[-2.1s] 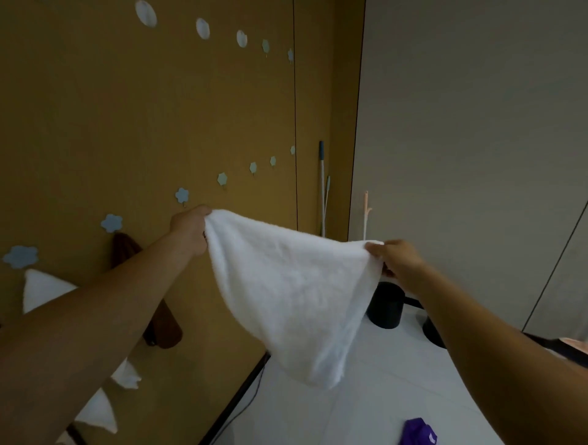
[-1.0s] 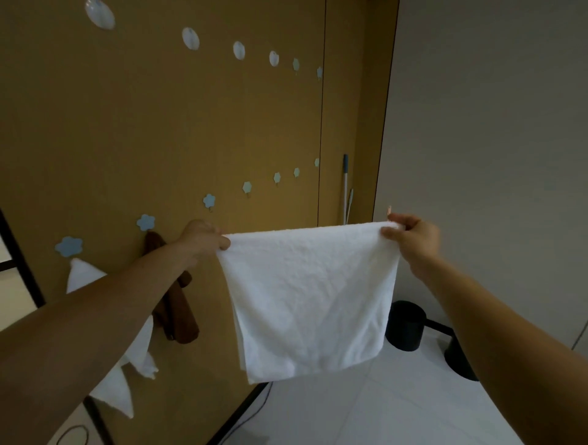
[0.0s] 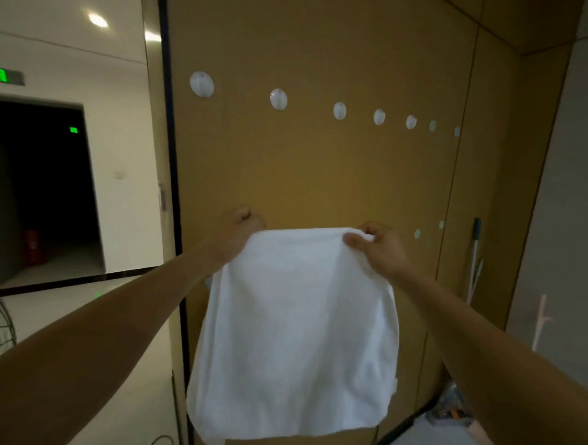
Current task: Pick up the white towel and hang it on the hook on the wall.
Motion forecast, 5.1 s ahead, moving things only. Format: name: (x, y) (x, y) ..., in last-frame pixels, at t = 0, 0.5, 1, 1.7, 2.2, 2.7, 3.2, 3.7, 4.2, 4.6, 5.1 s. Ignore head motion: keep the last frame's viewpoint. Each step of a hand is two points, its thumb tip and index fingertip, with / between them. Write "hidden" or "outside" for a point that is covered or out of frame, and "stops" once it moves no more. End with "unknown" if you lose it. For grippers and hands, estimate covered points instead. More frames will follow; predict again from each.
white towel: (299, 330) (216, 238) (209, 170) (217, 180) (214, 182) (220, 194) (216, 165) (218, 233) hidden hidden hidden
left hand: (263, 221)/(264, 228) (204, 152)/(197, 169) (177, 54)/(168, 55) (202, 95)/(197, 80) (207, 100)/(206, 106) (216, 138)/(210, 140) (221, 210)/(203, 180) (329, 365)/(336, 324) outside outside outside
right hand: (346, 234)/(354, 242) (246, 164)/(251, 168) (227, 62)/(231, 64) (216, 103)/(216, 102) (210, 105)/(206, 107) (218, 129)/(222, 136) (236, 203)/(249, 194) (373, 379)/(389, 378) outside outside outside

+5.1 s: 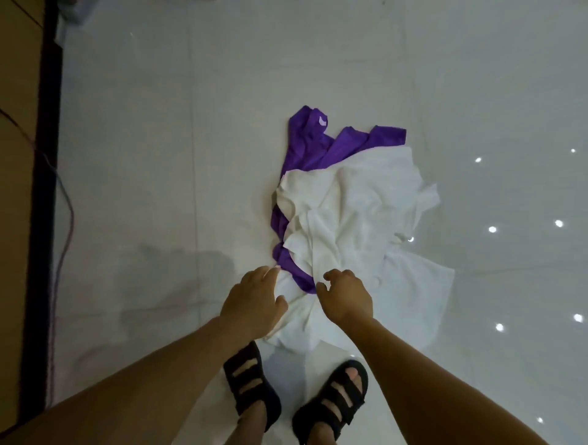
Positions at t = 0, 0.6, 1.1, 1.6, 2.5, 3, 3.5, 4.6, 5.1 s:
white towel: (349, 213) (351, 221) (362, 196) (500, 81) hidden hidden hidden hidden hidden
left hand: (286, 292)/(277, 262) (292, 278)/(286, 257) (343, 242)/(340, 183) unknown
right hand: (322, 280)/(326, 277) (327, 272)/(326, 274) (358, 209)/(355, 231) unknown

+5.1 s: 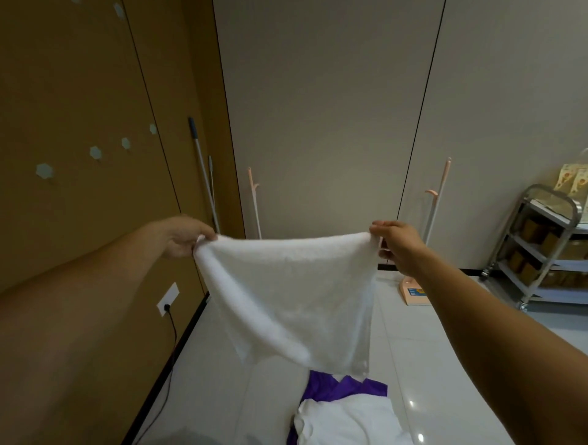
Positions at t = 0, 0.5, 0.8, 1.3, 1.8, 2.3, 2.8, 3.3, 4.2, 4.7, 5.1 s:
white towel: (294, 298) (289, 277) (294, 288) (290, 288) (269, 283) (209, 292) (48, 254) outside outside outside outside
left hand: (218, 237)/(218, 236) (217, 221)/(220, 228) (221, 235)/(222, 232) (222, 229)/(221, 228) (194, 235)/(197, 225) (97, 226)/(92, 236) outside outside outside outside outside
right hand: (369, 230)/(370, 226) (361, 222)/(359, 219) (376, 221)/(374, 215) (369, 230)/(369, 223) (344, 229)/(347, 223) (266, 209)/(271, 211) (118, 142)/(123, 139) outside outside outside outside

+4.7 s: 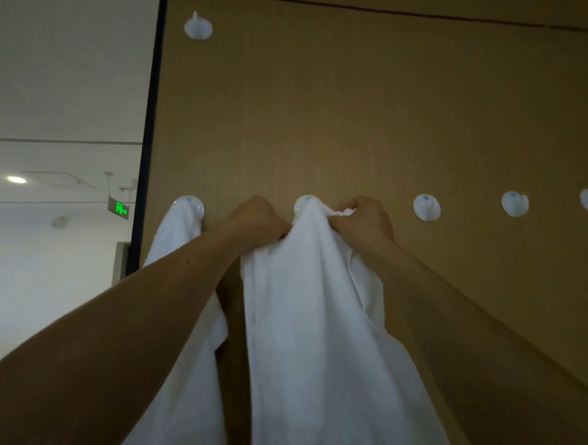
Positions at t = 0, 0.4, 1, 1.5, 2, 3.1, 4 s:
white towel: (322, 330) (326, 332) (327, 354) (331, 371) (330, 341) hidden hidden
left hand: (289, 224)/(271, 233) (306, 218)/(303, 210) (316, 244)/(318, 247) (322, 301)/(302, 303) outside/(285, 424) unknown
right hand: (329, 217)/(337, 211) (324, 218)/(322, 222) (317, 245)/(317, 239) (330, 295)/(340, 292) outside unknown

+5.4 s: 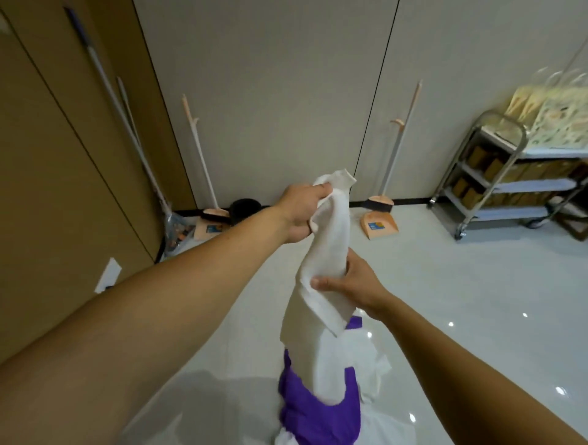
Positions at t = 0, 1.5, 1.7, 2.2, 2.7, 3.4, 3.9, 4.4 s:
white towel: (320, 289) (341, 265) (333, 233) (331, 270) (304, 239) (308, 271) (170, 277) outside
left hand: (330, 192)/(334, 198) (268, 136)/(273, 158) (245, 107)/(252, 122) (180, 91)/(195, 101) (138, 134)/(142, 134) (139, 182)/(144, 166) outside unknown
right hand: (310, 278)/(320, 253) (376, 135)/(338, 149) (410, 129)/(370, 140) (435, 127)/(431, 137) (418, 150)/(414, 139) (374, 163)/(379, 158) (247, 121)/(249, 104) outside

